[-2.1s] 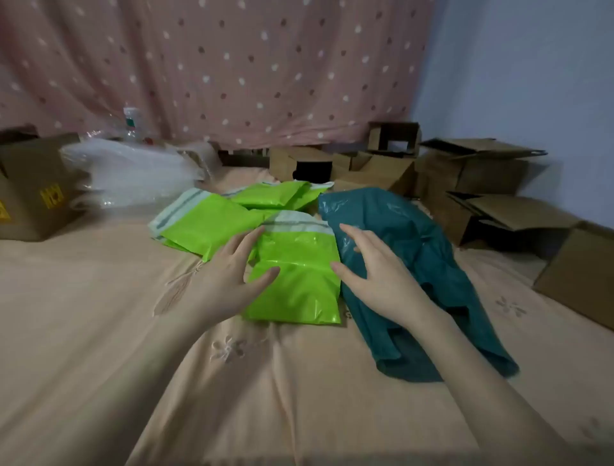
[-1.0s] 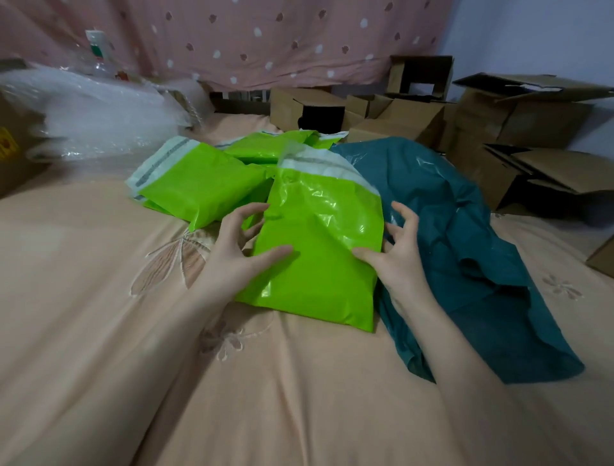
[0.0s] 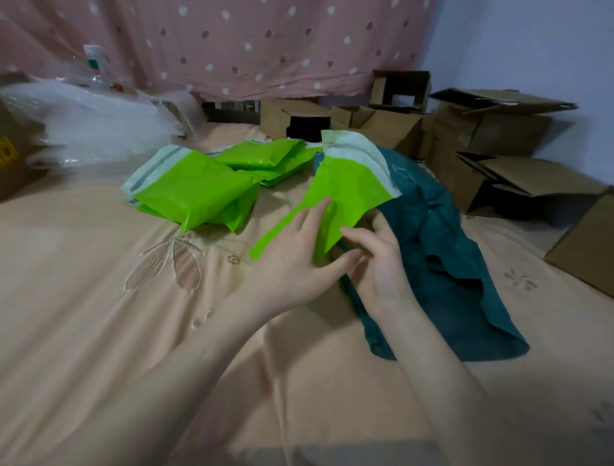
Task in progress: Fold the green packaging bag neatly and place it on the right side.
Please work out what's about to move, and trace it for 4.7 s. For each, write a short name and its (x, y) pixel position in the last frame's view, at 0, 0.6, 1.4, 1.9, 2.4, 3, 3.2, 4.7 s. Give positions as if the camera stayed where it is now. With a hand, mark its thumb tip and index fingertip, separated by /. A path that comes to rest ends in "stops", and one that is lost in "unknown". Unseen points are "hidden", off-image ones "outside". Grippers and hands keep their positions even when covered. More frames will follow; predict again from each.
lime green mailer bag: (336, 195) (309, 198) (292, 239) (291, 263) (291, 250) (286, 226) (286, 227) (292, 264)
left hand: (360, 252)/(333, 192) (278, 188)/(281, 202) (257, 222)/(263, 199) (263, 281)/(269, 271) (263, 240)/(249, 248) (251, 199)/(262, 201) (250, 201)/(263, 198) (246, 228)/(239, 215)
right hand: (336, 230)/(338, 200) (357, 206)/(369, 182) (344, 224)/(342, 217) (329, 275)/(320, 275) (326, 225)/(329, 240) (330, 217)/(329, 208) (337, 210)/(330, 204) (338, 231)/(352, 226)

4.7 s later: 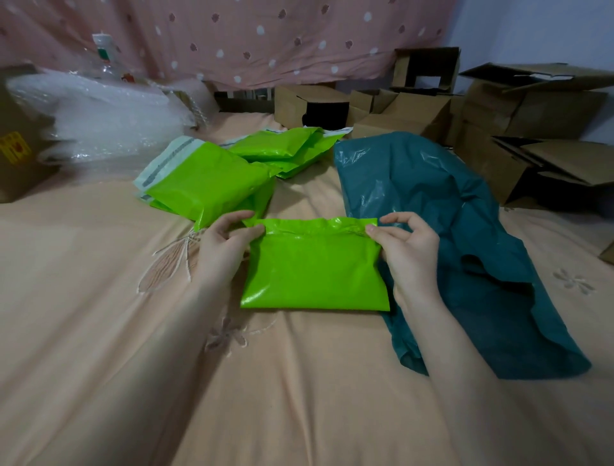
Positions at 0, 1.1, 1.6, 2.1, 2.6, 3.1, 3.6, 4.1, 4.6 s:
lime green mailer bag: (314, 265) (315, 269) (315, 271) (317, 269) (317, 269) (310, 269) (312, 269) (322, 270) (316, 251)
left hand: (263, 225)/(255, 212) (313, 268)/(318, 244) (306, 270)/(302, 245) (275, 266)/(265, 266) (292, 255)/(286, 233) (334, 267)/(331, 237) (349, 273)/(357, 241) (309, 252)/(287, 218) (282, 242)/(269, 212)
right hand: (365, 228)/(381, 223) (318, 267)/(311, 243) (311, 269)/(307, 244) (278, 270)/(273, 238) (308, 265)/(309, 239) (333, 269)/(332, 242) (348, 273)/(350, 245) (364, 267)/(377, 236) (350, 263)/(377, 229)

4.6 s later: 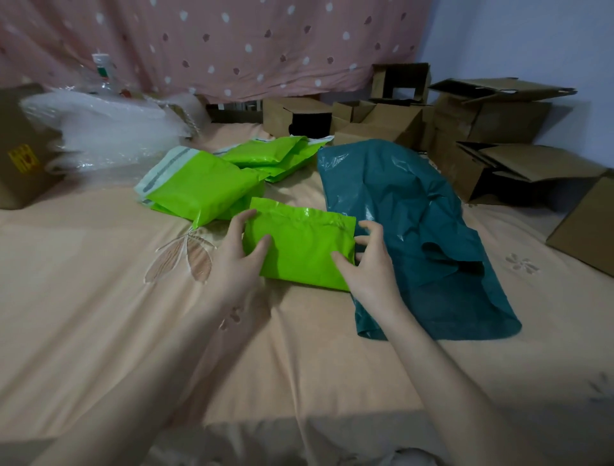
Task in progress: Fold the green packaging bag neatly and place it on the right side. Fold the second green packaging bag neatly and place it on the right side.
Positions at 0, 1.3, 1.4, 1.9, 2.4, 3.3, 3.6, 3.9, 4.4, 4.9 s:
lime green mailer bag: (301, 245) (523, 268) (528, 277) (490, 267) (493, 264) (532, 260) stops
lime green mailer bag: (197, 185) (197, 185) (197, 185) (197, 185) (197, 185) (197, 185) (197, 185) (197, 185) (210, 189) (281, 184)
left hand: (270, 235)/(259, 210) (536, 243)/(526, 204) (553, 259)/(545, 221) (530, 262)/(515, 237) (532, 255)/(516, 228) (362, 212)/(345, 173) (271, 213)/(256, 173) (222, 231)/(219, 182) (212, 227)/(221, 187) (244, 218)/(269, 198)
right hand: (329, 251)/(351, 222) (590, 256)/(613, 251) (585, 261)/(602, 258) (545, 259)/(547, 242) (543, 256)/(543, 233) (398, 205)/(407, 166) (312, 203)/(320, 167) (257, 207)/(266, 175) (251, 211)/(260, 185) (323, 156)/(308, 169)

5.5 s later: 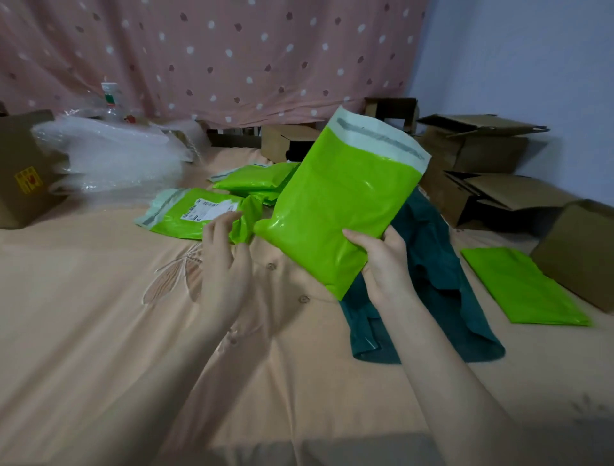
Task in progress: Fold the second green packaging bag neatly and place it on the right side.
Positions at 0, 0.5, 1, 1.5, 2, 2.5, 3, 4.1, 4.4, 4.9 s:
lime green mailer bag: (343, 202) (347, 199) (338, 241) (296, 267) (297, 263) (303, 254) (305, 254) (300, 250) (301, 258) (301, 259)
left hand: (241, 243)/(243, 212) (323, 276)/(317, 222) (276, 248)/(284, 238) (280, 292)/(288, 274) (267, 297)/(278, 277) (257, 260)/(239, 285) (261, 241)/(255, 250) (265, 224)/(263, 218) (263, 218)/(266, 231) (260, 218)/(261, 230)
right hand: (341, 233)/(352, 216) (310, 272)/(322, 225) (347, 249)/(361, 225) (334, 290)/(322, 259) (339, 297)/(321, 280) (329, 262)/(356, 283) (330, 235)/(340, 253) (335, 225)/(328, 226) (337, 222)/(333, 228) (337, 224)/(334, 233)

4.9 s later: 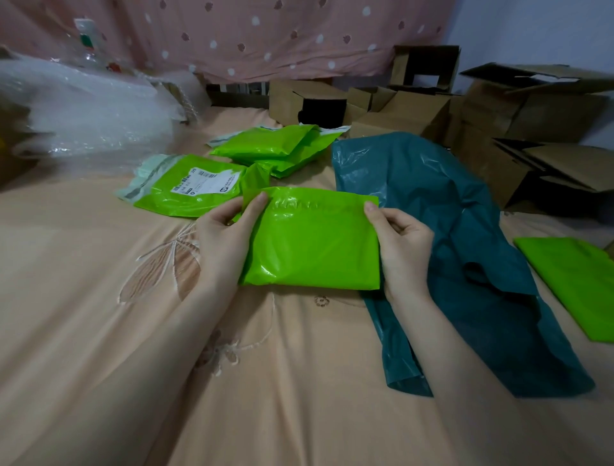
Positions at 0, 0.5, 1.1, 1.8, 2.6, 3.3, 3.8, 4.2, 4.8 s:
lime green mailer bag: (313, 239) (312, 242) (314, 259) (309, 259) (308, 259) (315, 259) (316, 256) (316, 257) (317, 263)
left hand: (267, 194)/(268, 212) (268, 201)/(255, 189) (275, 220)/(257, 208) (308, 261)/(308, 248) (336, 262)/(339, 226) (301, 265)/(299, 229) (276, 265)/(276, 235) (275, 271)/(271, 239) (295, 244)/(275, 211)
right hand: (368, 205)/(363, 217) (367, 212)/(385, 214) (358, 230)/(369, 230) (319, 257)/(312, 230) (337, 255)/(339, 226) (306, 260)/(301, 231) (280, 260)/(279, 232) (277, 257)/(273, 234) (339, 256)/(360, 214)

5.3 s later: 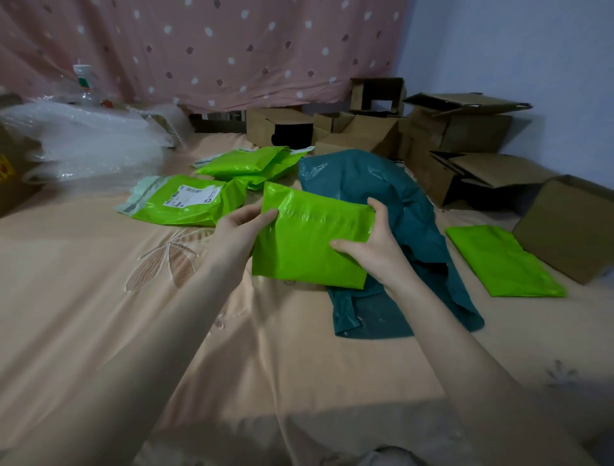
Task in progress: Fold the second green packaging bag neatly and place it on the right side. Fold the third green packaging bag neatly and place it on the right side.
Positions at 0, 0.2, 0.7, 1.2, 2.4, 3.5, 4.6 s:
lime green mailer bag: (313, 236) (317, 225) (379, 212) (452, 238) (449, 258) (504, 254) (504, 254)
left hand: (277, 213)/(279, 205) (308, 194)/(309, 186) (383, 169)/(356, 157) (488, 236)/(460, 197) (506, 257)/(491, 233) (402, 201)/(387, 158) (232, 228)/(216, 191)
right hand: (328, 239)/(366, 194) (349, 230)/(387, 177) (432, 213)/(443, 197) (531, 232)/(542, 231) (511, 258)/(515, 238) (441, 199)/(456, 158) (253, 218)/(261, 186)

